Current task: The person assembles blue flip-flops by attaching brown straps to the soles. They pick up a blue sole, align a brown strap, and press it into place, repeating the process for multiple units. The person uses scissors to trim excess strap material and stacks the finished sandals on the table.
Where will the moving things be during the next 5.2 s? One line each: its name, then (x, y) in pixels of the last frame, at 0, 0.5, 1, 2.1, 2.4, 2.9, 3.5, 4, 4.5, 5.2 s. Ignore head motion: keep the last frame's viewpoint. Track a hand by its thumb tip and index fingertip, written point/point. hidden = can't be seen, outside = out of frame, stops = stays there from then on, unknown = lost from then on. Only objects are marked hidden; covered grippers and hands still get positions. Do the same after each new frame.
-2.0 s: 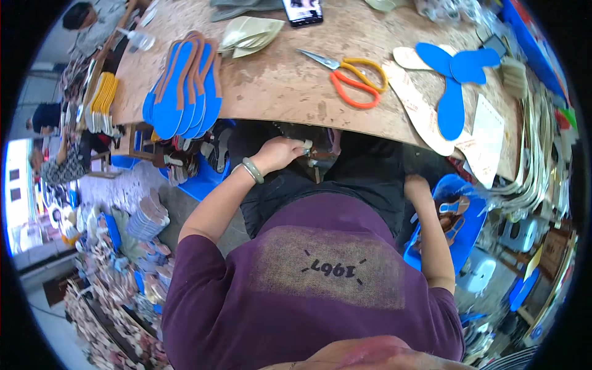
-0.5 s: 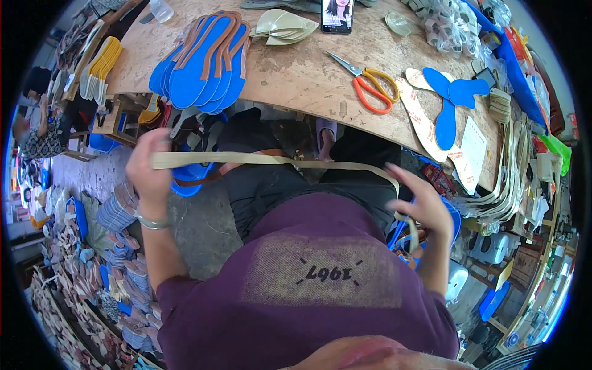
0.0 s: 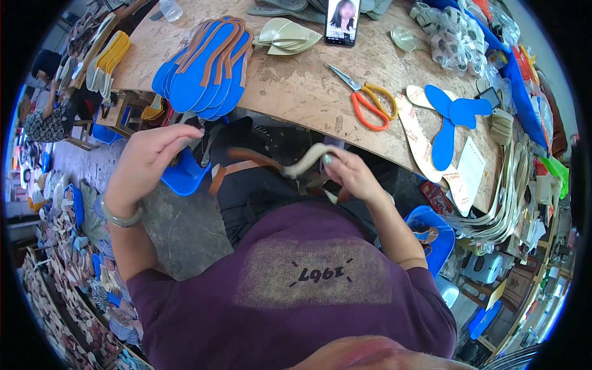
orange and yellow scissors: (366, 98) (366, 98) (366, 98) (361, 101) (365, 153) (353, 181) (372, 95) stops
long brown strap strip: (301, 165) (302, 179) (318, 166) (299, 135) (302, 131) (328, 149) (341, 170) (349, 183) (346, 164) (345, 124)
blue insole: (469, 110) (469, 110) (469, 110) (469, 110) (469, 110) (469, 110) (469, 110) (470, 105) (435, 78) (345, 143)
left hand: (188, 138)/(198, 128) (398, 298)/(442, 284) (312, 174)/(313, 164) (300, 123)/(306, 118) (302, 127)/(307, 128) (321, 153)/(324, 154) (330, 172)/(336, 167) (338, 186)/(351, 186) (332, 180)/(345, 171) (336, 166)/(348, 135)
right hand: (324, 160)/(312, 159) (309, 180)/(302, 168) (321, 163)/(314, 153) (369, 123)/(370, 98) (370, 187)/(365, 141) (341, 213)/(346, 176) (407, 109)/(414, 95) (449, 97)/(470, 100) (445, 97)/(450, 89) (360, 149)/(366, 120)

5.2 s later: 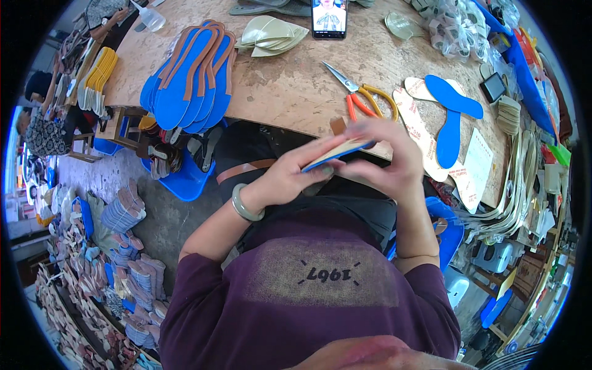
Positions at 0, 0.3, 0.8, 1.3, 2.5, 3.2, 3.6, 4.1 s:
long brown strap strip: (339, 128) (341, 148) (349, 123) (342, 124) (313, 131) (311, 138) (306, 145) (329, 166)
blue insole: (338, 154) (334, 181) (308, 118) (310, 118) (275, 117) (253, 119) (237, 123) hidden
left hand: (331, 175)/(344, 140) (329, 183)/(346, 156) (301, 103)/(315, 97) (300, 109)/(311, 98) (262, 90)/(285, 75) (269, 106)/(283, 103) (262, 115)/(282, 111) (300, 145)/(295, 133)
right hand: (353, 160)/(359, 128) (355, 144)/(344, 141) (350, 106)/(345, 95) (341, 107)/(337, 102) (314, 131)/(310, 128) (313, 134)/(308, 130) (307, 150)/(306, 143) (313, 135)/(312, 124)

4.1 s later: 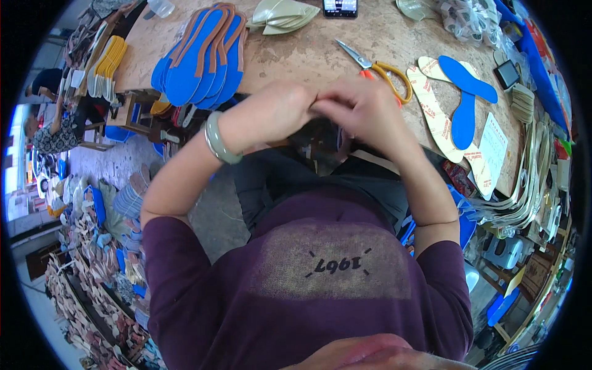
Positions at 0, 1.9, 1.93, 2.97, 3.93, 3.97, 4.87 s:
orange and yellow scissors: (374, 68) (374, 68) (374, 68) (374, 68) (374, 74) (374, 73) (377, 188)
long brown strap strip: (344, 139) (322, 98) (321, 97) (325, 109) (351, 121) (351, 120) (358, 120)
blue insole: hidden (310, 94) (310, 94) (296, 92) (308, 98) (308, 96) (345, 152)
left hand: (314, 119)/(309, 106) (314, 64)/(310, 59) (315, 63)/(311, 58) (312, 94)/(315, 83) (319, 100)/(326, 98) (320, 101)/(326, 99) (341, 139)/(342, 124)
right hand: (327, 107)/(326, 96) (326, 101)/(324, 96) (325, 101)/(323, 96) (326, 114)/(327, 112) (381, 82)/(383, 57) (381, 83)/(384, 59) (352, 185)/(364, 156)

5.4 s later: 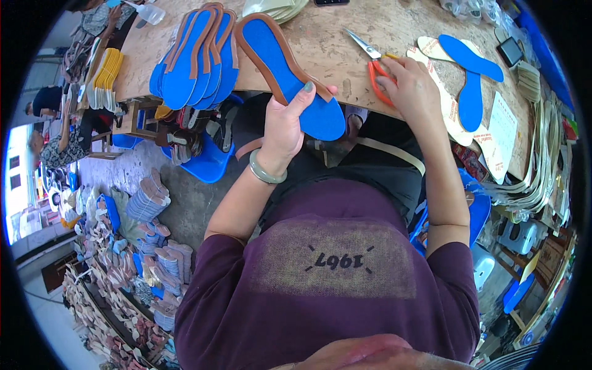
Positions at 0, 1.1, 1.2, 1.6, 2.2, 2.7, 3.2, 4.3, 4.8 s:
orange and yellow scissors: (378, 65) (368, 49) stops
long brown strap strip: (370, 142) (367, 151) (360, 160) (300, 152) (324, 160) (349, 96) (368, 109) (338, 85) (338, 83)
blue insole: (290, 81) (184, 57) stops
blue insole: (472, 60) (472, 60) (472, 60) (472, 60) (467, 56) (451, 1) (336, 137) (309, 84) (307, 82)
left hand: (310, 84)/(321, 80) (340, 160)/(349, 170) (350, 139)/(373, 146) (138, 92)/(144, 61) (329, 142)/(341, 132) (355, 108)/(351, 65) (343, 155)/(361, 119) (296, 60)/(303, 53) (297, 64)/(299, 53)
right hand: (383, 74)/(388, 56) (374, 163)/(373, 158) (365, 180)/(362, 174) (411, 204)/(412, 207) (463, 65)/(460, 43) (469, 31)/(464, 14) (383, 76)/(356, 75) (344, 82)/(337, 70) (342, 69)/(337, 64)

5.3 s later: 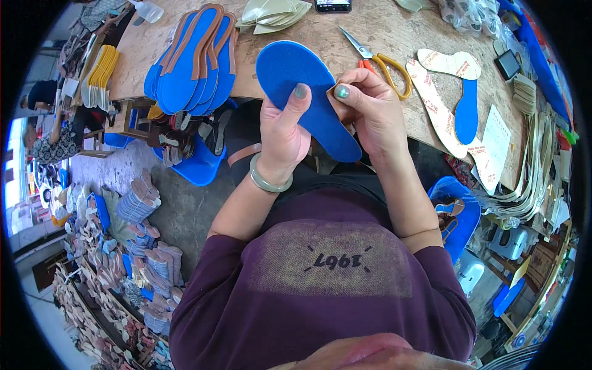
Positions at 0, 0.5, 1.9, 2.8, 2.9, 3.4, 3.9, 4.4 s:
long brown strap strip: (339, 104) (336, 110) (303, 118) (301, 114) (324, 107) (361, 130) (358, 95) (331, 80)
blue insole: (309, 102) (307, 101) (267, 96) (250, 83) (262, 82) (316, 97) (309, 140) (313, 110)
left hand: (299, 86)/(304, 75) (303, 83)/(329, 65) (277, 85)/(282, 71) (269, 87)/(284, 80) (302, 124)/(302, 120) (307, 108)/(312, 99) (337, 108)/(344, 106) (296, 59)/(317, 59)
right hand: (340, 86)/(335, 83) (323, 88)/(316, 84) (311, 122)/(309, 119) (307, 124)/(309, 117) (326, 114)/(327, 107) (321, 81)/(317, 75) (351, 75)/(358, 65) (338, 84)/(334, 77)

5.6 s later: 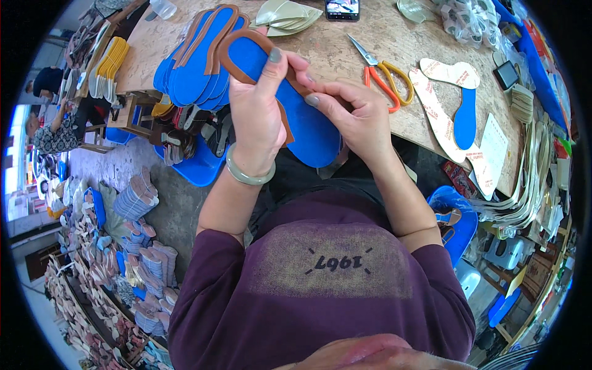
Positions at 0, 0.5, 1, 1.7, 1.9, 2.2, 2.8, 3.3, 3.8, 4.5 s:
orange and yellow scissors: (382, 74) (382, 74) (382, 74) (379, 75) (377, 76) (388, 161) (363, 171) (381, 81) (388, 83) (388, 83)
long brown strap strip: (307, 94) (314, 106) (309, 98) (346, 143) (351, 137) (349, 134) (355, 142) (367, 165) (340, 150) (352, 154)
blue insole: (287, 100) (274, 106) (277, 91) (296, 116) (298, 113) (301, 119) (322, 133) (292, 110) (273, 78) (204, 58)
left hand: (278, 51)/(266, 31) (286, 87)/(297, 85) (298, 86)/(305, 78) (313, 108)/(319, 101) (317, 111)/(320, 100) (326, 120)/(327, 115) (337, 130)/(335, 120) (315, 110)/(325, 107) (297, 89)/(287, 71) (331, 102)/(348, 95)
right hand: (312, 99)/(311, 87) (318, 102)/(313, 97) (310, 102)/(306, 100) (393, 82)/(394, 57) (386, 86)/(384, 62) (370, 191)/(380, 137) (347, 187)/(356, 159) (379, 96)/(385, 82) (341, 153)/(341, 143) (362, 178)/(364, 172)

